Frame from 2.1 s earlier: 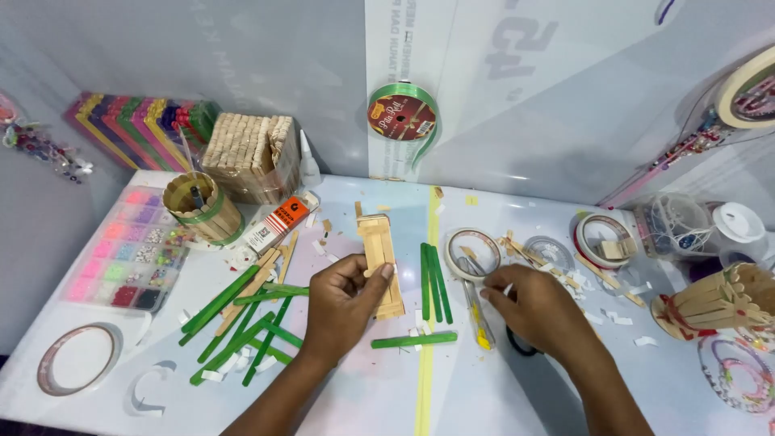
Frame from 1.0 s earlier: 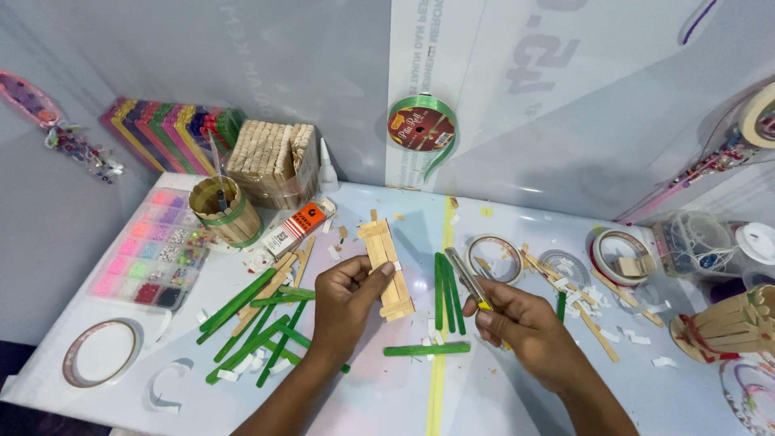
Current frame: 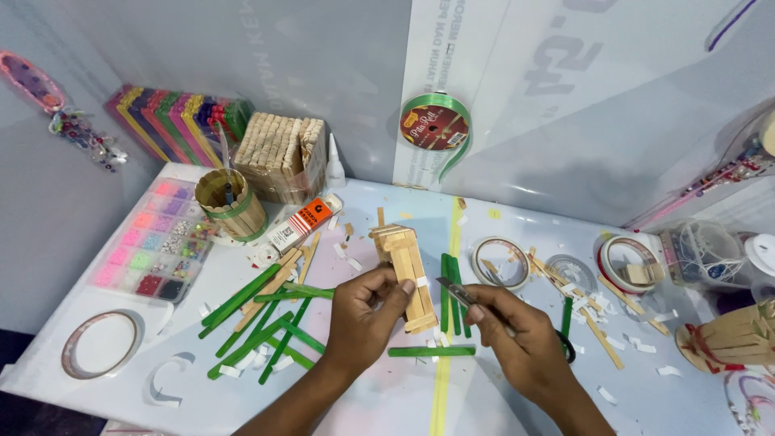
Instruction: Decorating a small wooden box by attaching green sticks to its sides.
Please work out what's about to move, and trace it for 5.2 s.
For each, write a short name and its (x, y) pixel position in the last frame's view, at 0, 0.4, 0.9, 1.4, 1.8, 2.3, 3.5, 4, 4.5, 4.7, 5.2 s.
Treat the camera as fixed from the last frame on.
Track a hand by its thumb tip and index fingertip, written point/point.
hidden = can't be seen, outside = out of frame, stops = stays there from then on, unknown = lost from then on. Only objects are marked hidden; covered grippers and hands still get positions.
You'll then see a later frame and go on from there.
left hand: (409, 284)/(399, 309) (414, 287)/(415, 306) (413, 285)/(410, 309) (416, 284)/(408, 312) (420, 287)/(420, 309) (419, 287)/(425, 304) (426, 291)/(435, 292) (430, 297)/(438, 301) (430, 297)/(438, 301) (433, 299)/(440, 298) (433, 298)/(434, 318)
right hand: (474, 312)/(458, 294) (478, 308)/(455, 288) (473, 308)/(446, 291) (475, 311)/(452, 288) (472, 308)/(453, 286) (473, 311)/(453, 287) (461, 313)/(460, 287) stops

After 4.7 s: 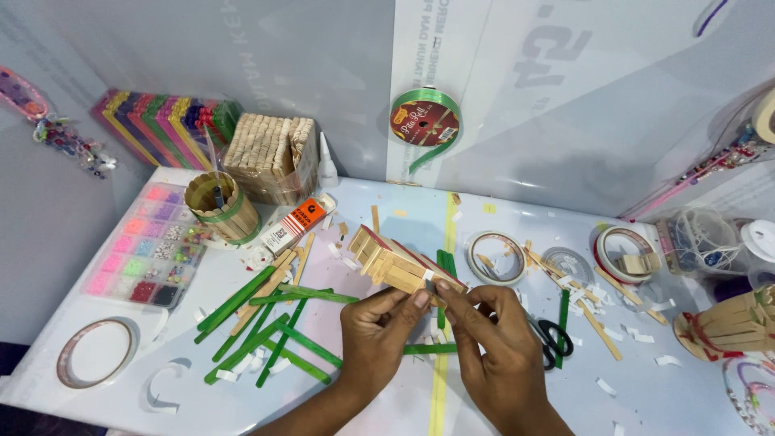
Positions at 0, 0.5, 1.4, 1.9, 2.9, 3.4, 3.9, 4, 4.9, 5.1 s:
left hand: (427, 298)/(434, 298) (427, 298)/(429, 318) (428, 300)/(417, 332) (429, 300)/(431, 313) (430, 300)/(411, 334) (430, 300)/(422, 328) (431, 302)/(437, 303) (432, 303)/(438, 301) (432, 301)/(435, 315) (433, 302)/(437, 308)

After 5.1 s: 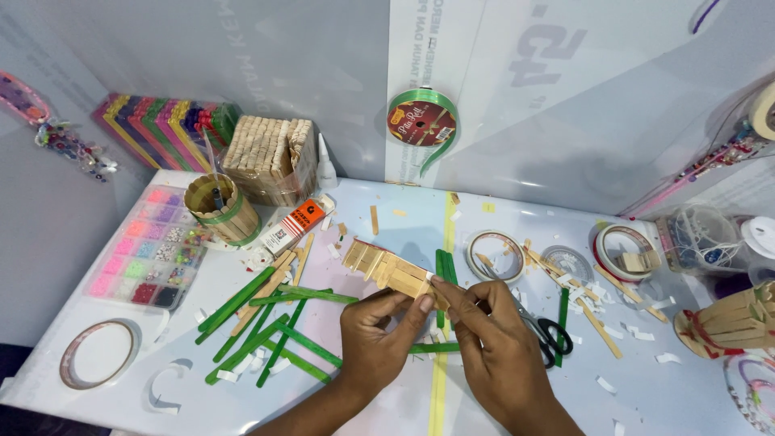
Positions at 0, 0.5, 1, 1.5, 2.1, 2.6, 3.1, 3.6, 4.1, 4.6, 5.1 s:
small wooden stick box: (401, 271) (407, 280) (371, 260) (375, 263) (379, 251) (381, 253) (383, 258) (383, 258) (383, 258) (383, 258) (383, 250)
yellow utility knife: (477, 306) (483, 304) hidden hidden (535, 372) stops
green craft stick: (429, 348) (429, 348) (429, 348) (429, 349) (469, 277) (492, 252) (441, 296) (491, 289) (473, 293) (465, 305) (466, 296)
left hand: (430, 300)/(434, 306) (421, 298)/(422, 313) (363, 266)/(363, 287) (368, 265)/(368, 289) (383, 273)/(386, 279) (409, 296)/(414, 277) (423, 279)/(425, 293) (440, 306)/(440, 312) (447, 318)/(447, 322) (443, 316)/(448, 319) (398, 285)/(383, 302)
right hand: (458, 318)/(437, 280) (463, 312)/(449, 273) (519, 290)/(511, 266) (462, 347)/(456, 336) (486, 306)/(487, 311) (495, 292)/(508, 287) (459, 334)/(474, 334) (499, 292)/(516, 252) (436, 346)/(493, 246) (431, 346)/(484, 253) (434, 333)/(480, 252)

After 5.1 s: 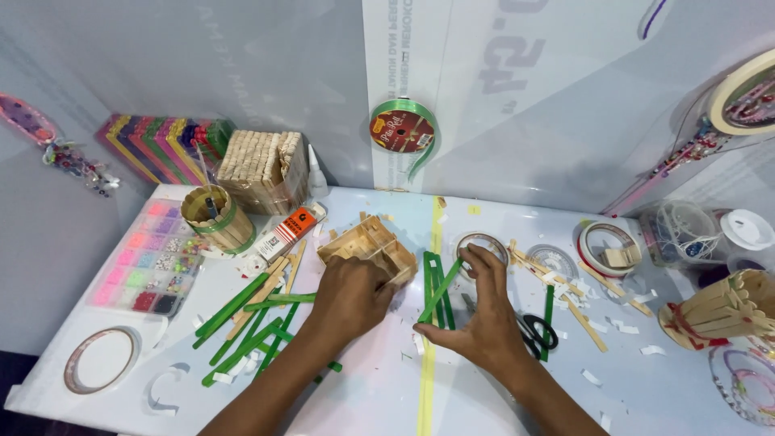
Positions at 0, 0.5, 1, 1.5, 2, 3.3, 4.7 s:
small wooden stick box: (368, 253) (392, 257) (388, 260) stops
green craft stick: (441, 291) (432, 290) (405, 277) (398, 278) stops
left hand: (386, 287)/(371, 304) (393, 262)/(400, 271) (388, 265)/(396, 276) (390, 266)/(396, 277) (390, 269)/(398, 269) (389, 270)/(397, 266) (395, 275)/(397, 275)
right hand: (420, 331)/(460, 252) (406, 330)/(454, 248) (378, 326)/(440, 235) (370, 326)/(431, 236) stops

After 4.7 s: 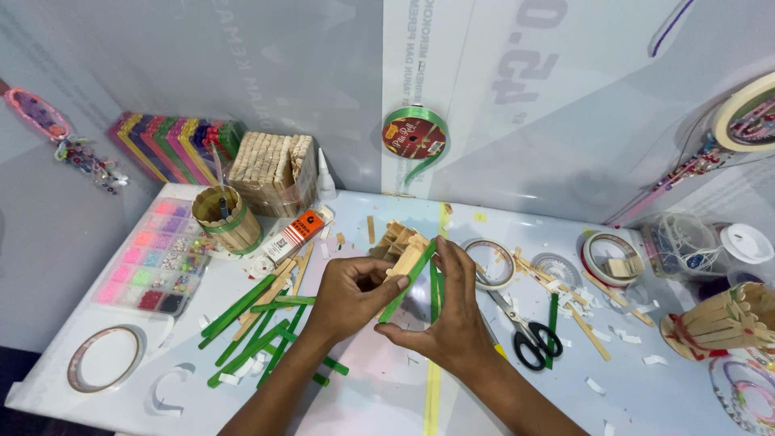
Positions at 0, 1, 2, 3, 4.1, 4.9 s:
small wooden stick box: (398, 262) (399, 263) (401, 270) (402, 274) (401, 282) (403, 291)
green craft stick: (408, 281) (407, 285) (406, 293) (398, 299) (397, 309) (402, 313)
left hand: (407, 279)/(408, 279) (406, 281)/(408, 281) (406, 292)/(407, 290) (399, 296)/(400, 295) (404, 302)/(400, 307) (407, 297)/(396, 313)
right hand: (381, 329)/(443, 239) (397, 324)/(453, 232) (421, 297)/(438, 248) (426, 298)/(439, 247) (410, 309)/(414, 294) (414, 314)/(411, 285)

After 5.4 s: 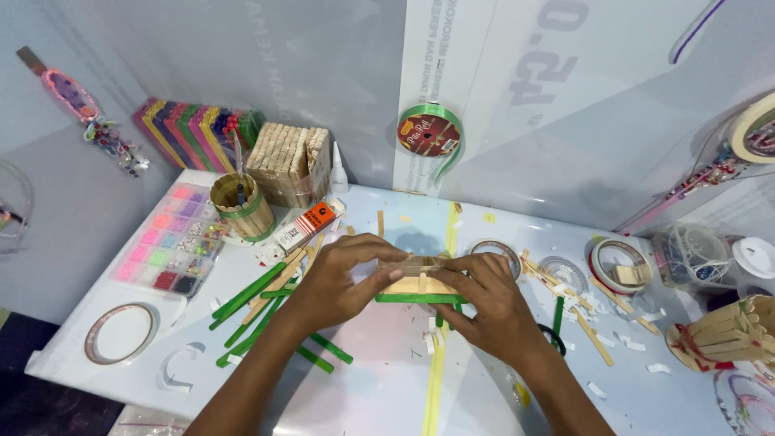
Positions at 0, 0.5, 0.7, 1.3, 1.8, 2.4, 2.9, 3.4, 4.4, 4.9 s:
small wooden stick box: (419, 280) (435, 275) (435, 275) (433, 278) (431, 279) (440, 282) stops
green craft stick: (419, 298) (438, 297) stops
left hand: (402, 273)/(408, 258) (397, 304)/(394, 284) (394, 301)/(391, 287) (392, 300)/(391, 287) (385, 277)/(389, 256) (442, 295)/(422, 298) (443, 294)/(406, 295) (443, 293)/(411, 297) stops
right hand: (430, 299)/(430, 273) (447, 302)/(451, 272) (446, 302)/(449, 273) (443, 301)/(447, 272) (442, 303)/(445, 273) (443, 302)/(443, 272) (450, 316)/(468, 252) (486, 303)/(482, 298) (484, 297)/(477, 297) (483, 296)/(478, 295)

